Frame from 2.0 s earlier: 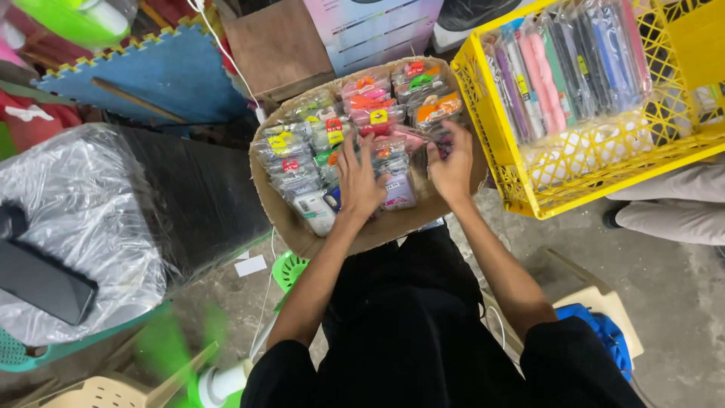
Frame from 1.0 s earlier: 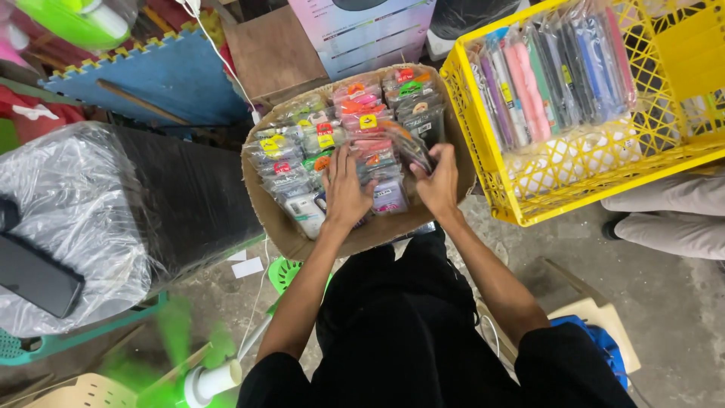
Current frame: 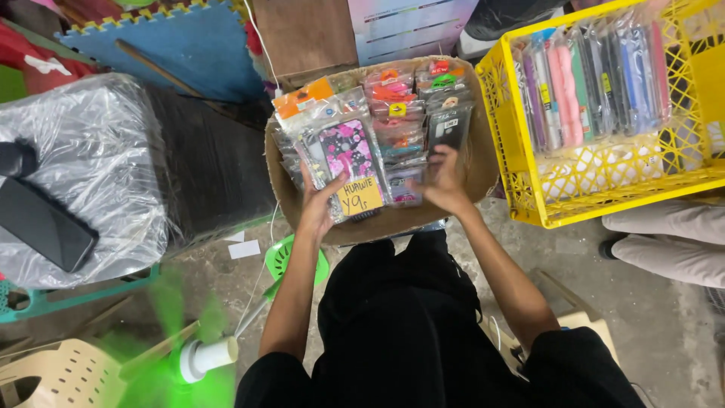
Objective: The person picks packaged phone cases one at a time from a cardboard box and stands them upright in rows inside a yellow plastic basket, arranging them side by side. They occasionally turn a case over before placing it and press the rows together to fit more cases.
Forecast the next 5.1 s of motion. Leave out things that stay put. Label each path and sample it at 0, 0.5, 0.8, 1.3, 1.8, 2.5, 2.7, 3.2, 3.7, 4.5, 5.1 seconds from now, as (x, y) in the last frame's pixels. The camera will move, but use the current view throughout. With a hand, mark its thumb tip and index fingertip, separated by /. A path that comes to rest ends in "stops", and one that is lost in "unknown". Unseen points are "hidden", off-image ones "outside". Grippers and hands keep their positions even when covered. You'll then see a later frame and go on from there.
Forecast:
lilac phone case with round green logo: (406, 188) (411, 182) (428, 161) (392, 163) (421, 148) (603, 77) (653, 42) (635, 64) hidden hidden hidden
pink and black spotted phone case: hidden hidden hidden hidden (383, 148) (568, 89) (594, 78) (609, 73) (671, 62) outside hidden
grey patterned phone case with orange header: (315, 130) (306, 142) (308, 140) (342, 140) (363, 116) (543, 37) (565, 27) (589, 24) (596, 38) (618, 59) (644, 48)
left hand: (343, 178)/(313, 152) (334, 185)/(310, 158) (339, 187)/(300, 163) (369, 190)/(332, 156) (394, 177)/(352, 136) (577, 112)/(514, 60) (599, 100)/(522, 54) (618, 99)/(540, 61) (621, 97)/(551, 59) (628, 66)/(550, 57) (673, 86)/(609, 35)
right hand: (410, 177)/(436, 147) (419, 180)/(427, 164) (437, 147)/(443, 132) (401, 143)/(414, 134) (429, 165)/(460, 114) (613, 118)/(669, 44) (680, 89)/(716, 39) (668, 75)/(663, 59) (708, 105)/outside outside (705, 90)/(700, 50)

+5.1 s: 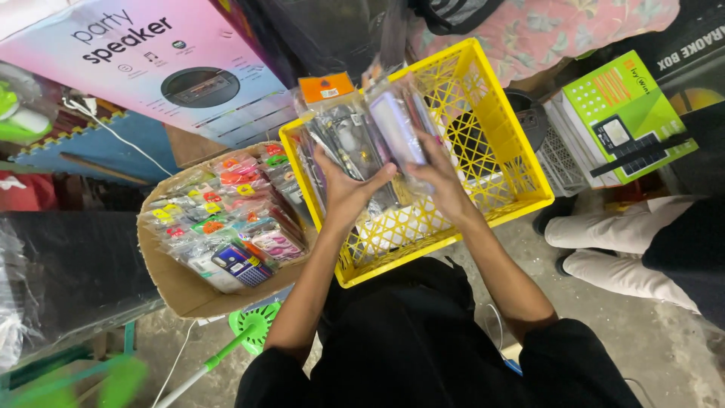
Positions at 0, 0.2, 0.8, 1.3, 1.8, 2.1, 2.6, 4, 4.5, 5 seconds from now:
floral phone case with yellow Huawei label: hidden (379, 158) (383, 153) (416, 155) (439, 128) (441, 129) hidden hidden hidden hidden
grey patterned phone case with orange header: (349, 145) (340, 145) (338, 141) (375, 149) (378, 150) (383, 145) (419, 119) (450, 121) (450, 112) (450, 112)
black-edged phone case in clear packet: hidden hidden hidden hidden hidden hidden (379, 152) (456, 124) (462, 128) (450, 113)
left hand: (393, 167)/(329, 136) (375, 174)/(321, 139) (374, 177)/(321, 142) (380, 162)/(328, 139) (373, 159)/(327, 149) (379, 159)/(330, 144) (368, 158)/(329, 131) (427, 180)/(425, 152) (444, 182)/(440, 126) (442, 168)/(435, 121)
right hand: (412, 168)/(410, 131) (416, 164)/(421, 120) (433, 145)/(448, 116) (390, 190)/(415, 135) (434, 149)/(441, 120) (431, 143)/(447, 105) (414, 163)/(440, 110) (457, 148)/(475, 105) (456, 181)/(458, 118) (447, 170)/(450, 104)

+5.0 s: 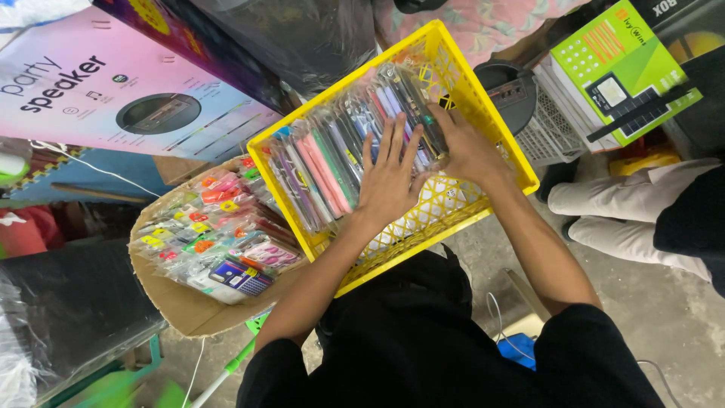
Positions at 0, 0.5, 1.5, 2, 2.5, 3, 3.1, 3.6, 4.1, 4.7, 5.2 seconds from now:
blue patterned phone case: (239, 275) (239, 275) (239, 275) (235, 287) (245, 285) (234, 289) (235, 288) (243, 290) (256, 292) (264, 296) (265, 279)
pink bubble-pattern phone case: (270, 253) (270, 253) (270, 253) (270, 253) (270, 253) (270, 253) (270, 253) (270, 253) (270, 253) (270, 253) (265, 270)
left hand: (428, 174)/(416, 126) (426, 174)/(416, 128) (182, 286)/(177, 272) (214, 298)/(192, 282) (223, 297)/(185, 284) (217, 308)/(180, 295) (216, 307)/(183, 293) (232, 307)/(191, 287) (243, 311)/(230, 294) (246, 312)/(235, 300) (239, 303)/(206, 273)
right hand: (435, 173)/(431, 104) (429, 176)/(433, 108) (201, 305)/(186, 263) (224, 304)/(229, 271) (235, 296)/(232, 263) (231, 292)/(224, 275) (232, 289)/(227, 269) (236, 309)/(234, 292) (265, 277)/(255, 260) (277, 271)/(280, 242) (279, 280)/(267, 259)

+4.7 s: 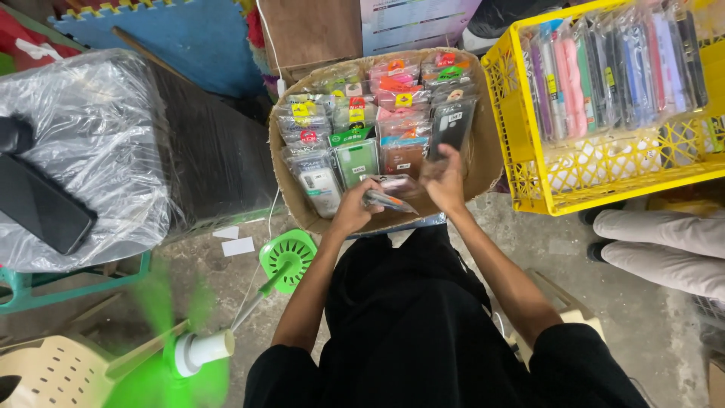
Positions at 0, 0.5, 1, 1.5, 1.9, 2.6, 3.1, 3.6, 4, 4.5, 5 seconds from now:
blue patterned phone case: (387, 202) (386, 187) (393, 189) (387, 173) (409, 155) (570, 98) outside outside outside hidden hidden
green and red watermelon phone case: hidden hidden hidden hidden (390, 110) (516, 75) (689, 55) (697, 63) (650, 68) outside outside
pink bubble-pattern phone case: (398, 184) (392, 177) (398, 179) hidden hidden hidden hidden hidden hidden outside (714, 66)
left hand: (383, 209)/(379, 192) (382, 196)/(355, 154) (388, 197)/(374, 164) (382, 155)/(360, 127) (383, 128)/(374, 108) (510, 121)/(477, 73) (666, 91)/(628, 41) (666, 83)/(618, 48) (635, 84)/(553, 71) (710, 72)/(635, 35) (705, 71)/(611, 45)
right hand: (421, 178)/(435, 148) (413, 190)/(410, 164) (408, 201)/(408, 161) (414, 171)/(426, 122) (399, 160)/(428, 114) (555, 109)/(578, 64) outside outside outside outside (722, 74)/outside

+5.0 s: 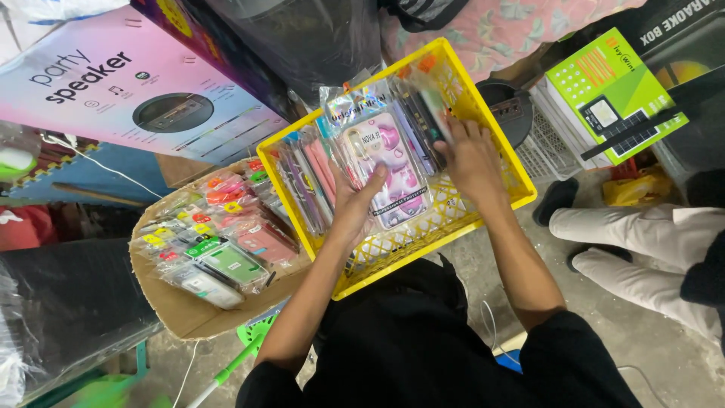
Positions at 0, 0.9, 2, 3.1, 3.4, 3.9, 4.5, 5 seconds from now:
green and red watermelon phone case: (436, 113) (456, 125) hidden hidden hidden hidden hidden hidden
pink bubble-pattern phone case: (385, 168) (411, 153) (454, 111) hidden hidden hidden hidden hidden
brown phone case: hidden (391, 174) (408, 166) (457, 104) (456, 104) (452, 101) (463, 126) hidden
pink phone case with blue header: hidden (367, 164) (374, 177) (397, 166) (391, 157) (388, 159) (404, 151) (439, 111)
left hand: (383, 171)/(335, 152) (382, 177)/(355, 144) (391, 171)/(350, 153) (379, 163)/(353, 150) (372, 159)/(344, 149) (375, 158)/(348, 139) (382, 159)/(389, 136) (303, 179)/(255, 165)
right hand: (437, 149)/(448, 115) (410, 190)/(417, 139) (449, 139)/(456, 111) (472, 129)/(473, 88) (470, 128)/(460, 96) (471, 134)/(461, 96) (423, 191)/(417, 138) (457, 135)/(466, 91)

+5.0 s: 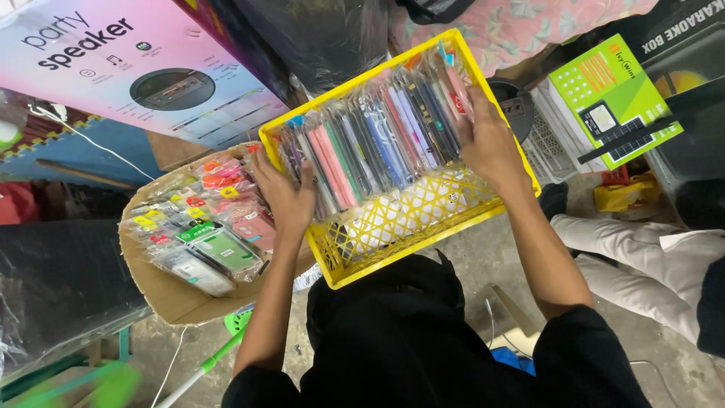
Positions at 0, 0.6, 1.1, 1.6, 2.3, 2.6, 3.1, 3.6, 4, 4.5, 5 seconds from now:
left hand: (306, 164)/(258, 146) (300, 167)/(259, 149) (300, 168)/(255, 151) (298, 168)/(253, 153) (302, 173)/(262, 154) (298, 165)/(258, 147) (298, 165)/(258, 146) (294, 168)/(252, 151) (296, 169)/(257, 153) (268, 198)/(251, 179) (204, 263)/(199, 250)
right hand: (463, 126)/(475, 83) (454, 121)/(461, 85) (435, 113)/(446, 79) (450, 188)/(412, 121) (414, 189)/(376, 137) (398, 209)/(345, 161) (479, 159)/(416, 130) (477, 145)/(420, 117) (481, 141)/(423, 112) (331, 227)/(310, 179) (230, 270)/(227, 232)

